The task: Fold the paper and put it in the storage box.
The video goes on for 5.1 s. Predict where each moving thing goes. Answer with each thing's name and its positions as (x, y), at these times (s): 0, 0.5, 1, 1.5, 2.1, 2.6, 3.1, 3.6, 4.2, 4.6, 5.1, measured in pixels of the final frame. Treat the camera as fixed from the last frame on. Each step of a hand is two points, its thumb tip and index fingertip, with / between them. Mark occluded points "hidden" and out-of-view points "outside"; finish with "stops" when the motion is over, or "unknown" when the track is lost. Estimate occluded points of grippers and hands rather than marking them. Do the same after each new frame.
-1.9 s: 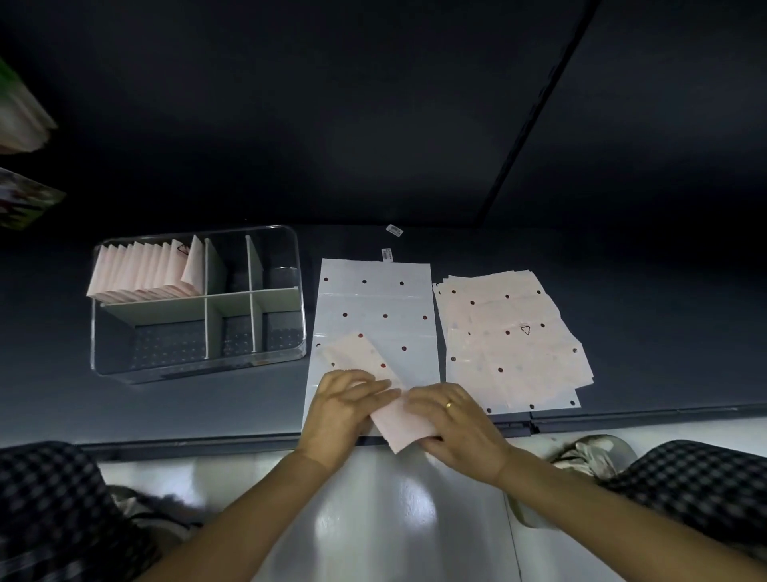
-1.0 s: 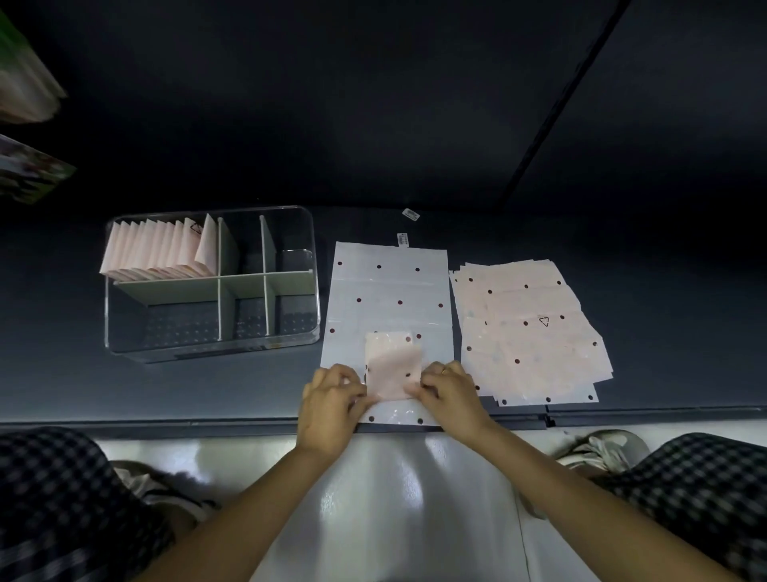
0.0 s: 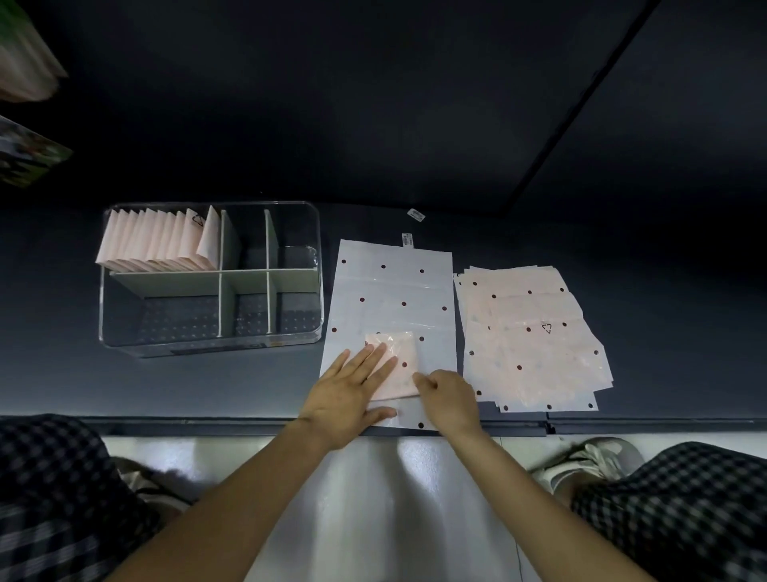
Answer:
pink dotted paper bag: (393, 365) (377, 341) (283, 249) (230, 229) (205, 230) (208, 236) stops
pale dotted paper bag with handle slot: (393, 324) (393, 324) (393, 324) (393, 324) (393, 324) (393, 324) (393, 324) (413, 361) (405, 363) (395, 362) (397, 360)
left hand: (395, 403)/(392, 350) (349, 335)/(366, 340) (206, 245)/(211, 246) (168, 242)/(184, 243) (168, 231)/(178, 216) (198, 238)/(206, 230) (354, 372)/(361, 336) (380, 305)/(382, 279) (390, 454)/(387, 395) (388, 452)/(384, 393) (358, 417)/(356, 408)
right hand: (418, 371)/(427, 401) (344, 355)/(355, 294) (271, 250)/(280, 241) (228, 224)/(234, 218) (182, 222)/(201, 246) (304, 276)/(295, 275) (425, 454)/(415, 406) (448, 338)/(446, 346) (422, 318)/(427, 320) (418, 368)/(412, 343) (442, 412)/(441, 392)

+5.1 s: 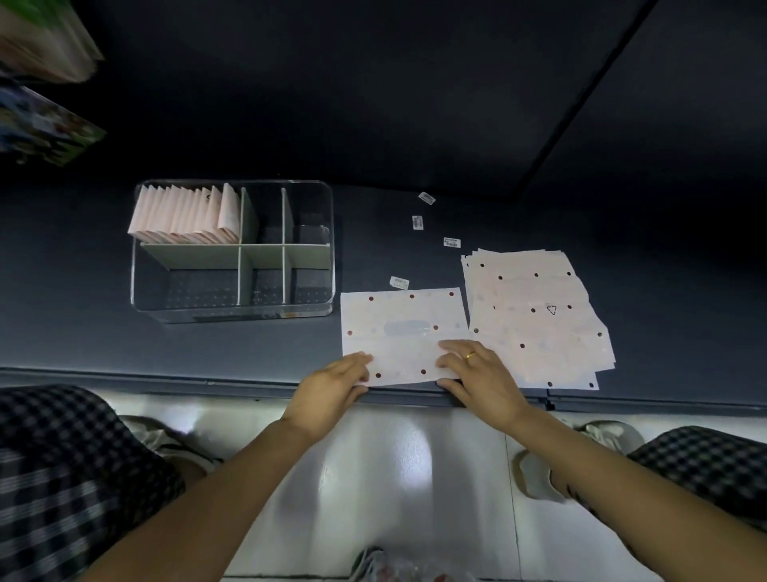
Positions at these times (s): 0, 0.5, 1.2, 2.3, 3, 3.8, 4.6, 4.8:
pale dotted paper bag with handle slot: (404, 337) (401, 340) (397, 336) (395, 335) (401, 364) (395, 338) (386, 342) (386, 341)
left hand: (365, 385)/(363, 378) (348, 343)/(348, 352) (390, 376)/(379, 327) (391, 380)/(383, 327) (377, 422)/(399, 393) (372, 361)/(366, 361) (373, 362)/(363, 369) (374, 362)/(357, 359)
right hand: (444, 385)/(444, 366) (443, 366)/(449, 364) (439, 321)/(451, 331) (457, 369)/(458, 352) (441, 398)/(426, 391) (406, 354)/(418, 366) (399, 338)/(408, 355) (400, 339)/(411, 359)

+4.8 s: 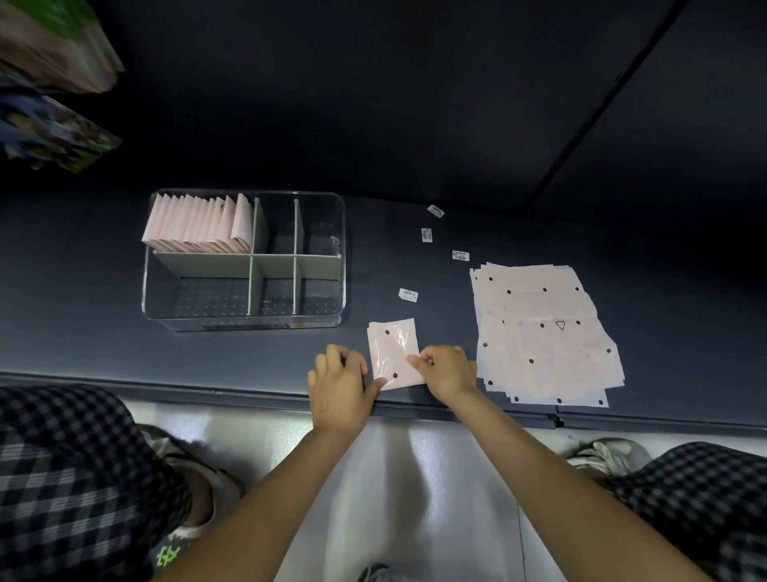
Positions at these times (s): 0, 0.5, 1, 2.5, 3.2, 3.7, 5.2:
pale dotted paper bag with handle slot: (394, 353) (394, 353) (408, 351) (246, 197) (232, 218) hidden hidden
pink dotted paper bag with triangle mark: (546, 332) (546, 332) (546, 332) (546, 332) (546, 332) (546, 332) (467, 333)
left hand: (383, 374)/(366, 371) (410, 399)/(393, 337) (378, 357)/(402, 339) (224, 221)/(231, 216) (217, 208)/(228, 199) (264, 241)/(251, 202) (433, 398)/(445, 353)
right hand: (409, 351)/(420, 372) (413, 354)/(422, 365) (421, 335)/(434, 333) (238, 219)/(262, 205) (230, 213)/(247, 237) (316, 265)/(312, 260) (478, 376)/(469, 369)

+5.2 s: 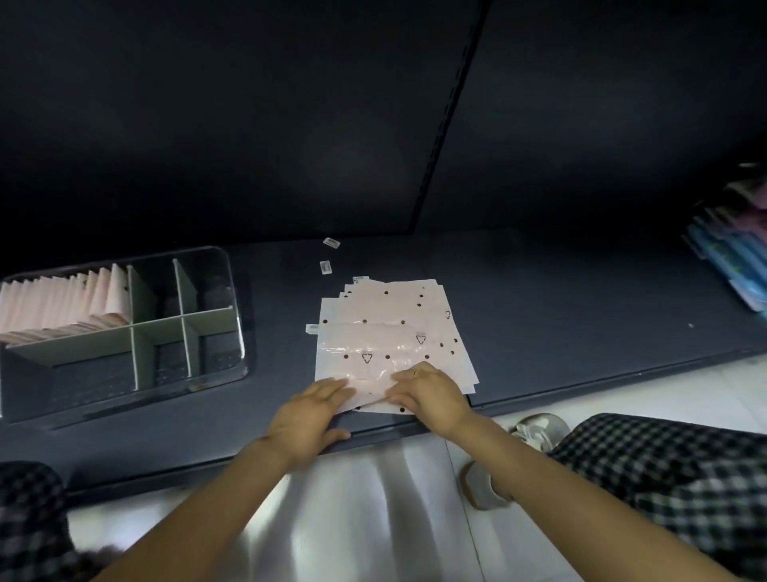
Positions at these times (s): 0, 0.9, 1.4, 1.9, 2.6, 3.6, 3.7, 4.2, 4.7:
pink dotted paper bag with triangle mark: (375, 354) (359, 370) (355, 370) (344, 352) (334, 360) (337, 348) (340, 346) (346, 331) (285, 360)
left hand: (352, 426)/(357, 379) (334, 452)/(349, 411) (327, 394)/(328, 399) (312, 356)/(308, 343) (352, 414)/(343, 379) (354, 378)/(344, 341) (363, 391)/(346, 348) (340, 349)/(337, 364) (325, 335)/(338, 337)
right hand: (390, 393)/(383, 388) (410, 440)/(387, 402) (395, 369)/(398, 379) (389, 356)/(403, 366) (394, 350)/(402, 344) (380, 347)/(403, 350) (379, 347)/(402, 350) (372, 299)/(379, 302) (345, 331)/(340, 336)

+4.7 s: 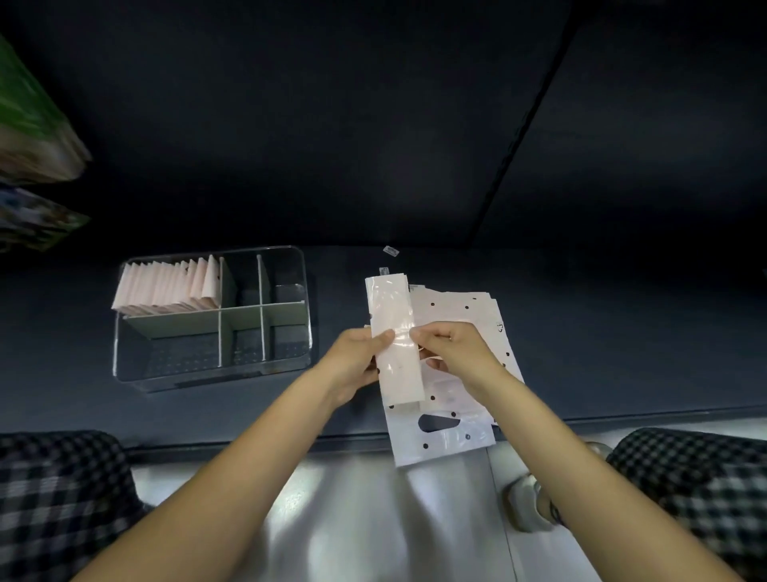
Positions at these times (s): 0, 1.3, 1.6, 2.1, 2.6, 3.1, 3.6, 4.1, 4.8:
pink dotted paper bag with triangle mark: (395, 340) (338, 370) (333, 377) (307, 332) (249, 336) (237, 340) (260, 341) (270, 333) (270, 342)
pink dotted paper bag with handle slot: (439, 390) (439, 390) (439, 390) (439, 390) (439, 390) (439, 390) (439, 390) (426, 379) (422, 369)
left hand: (392, 334)/(401, 338) (317, 338)/(319, 338) (323, 343)/(326, 342) (283, 344)/(284, 340) (238, 352)/(246, 345) (233, 353)/(231, 342) (257, 360)/(254, 343) (302, 353)/(300, 337) (408, 426)/(394, 379)
right hand: (411, 332)/(406, 336) (359, 329)/(337, 326) (330, 346)/(321, 350) (310, 341)/(305, 340) (384, 358)/(378, 346) (390, 391)/(405, 353) (426, 465)/(410, 399) (414, 369)/(413, 375) (385, 329)/(383, 333)

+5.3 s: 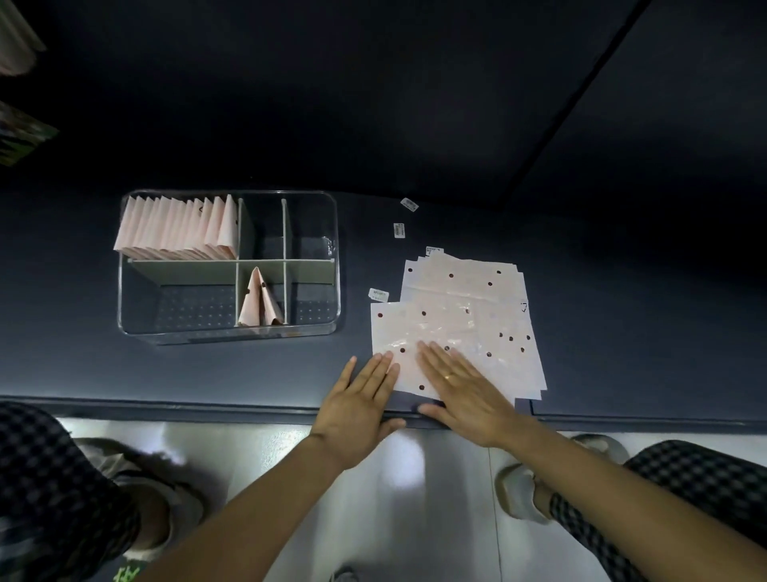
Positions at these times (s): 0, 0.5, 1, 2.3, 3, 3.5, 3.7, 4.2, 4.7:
pink dotted paper bag with handle slot: (429, 348) (428, 340) (421, 319) (407, 361) (399, 351) (398, 348) (398, 340) (371, 332) (323, 317)
left hand: (406, 413)/(396, 358) (406, 371)/(402, 345) (376, 323)/(369, 314) (382, 367)/(400, 353) (378, 361)/(375, 365) (382, 380)/(378, 365) (390, 380)/(381, 345) (358, 334)/(361, 345) (294, 296)/(293, 288)
right hand: (418, 404)/(420, 348) (481, 373)/(465, 359) (457, 316)/(482, 326) (421, 422)/(399, 340) (402, 353)/(413, 377) (405, 347)/(420, 368) (403, 344)/(416, 359) (379, 341)/(389, 350) (335, 308)/(336, 310)

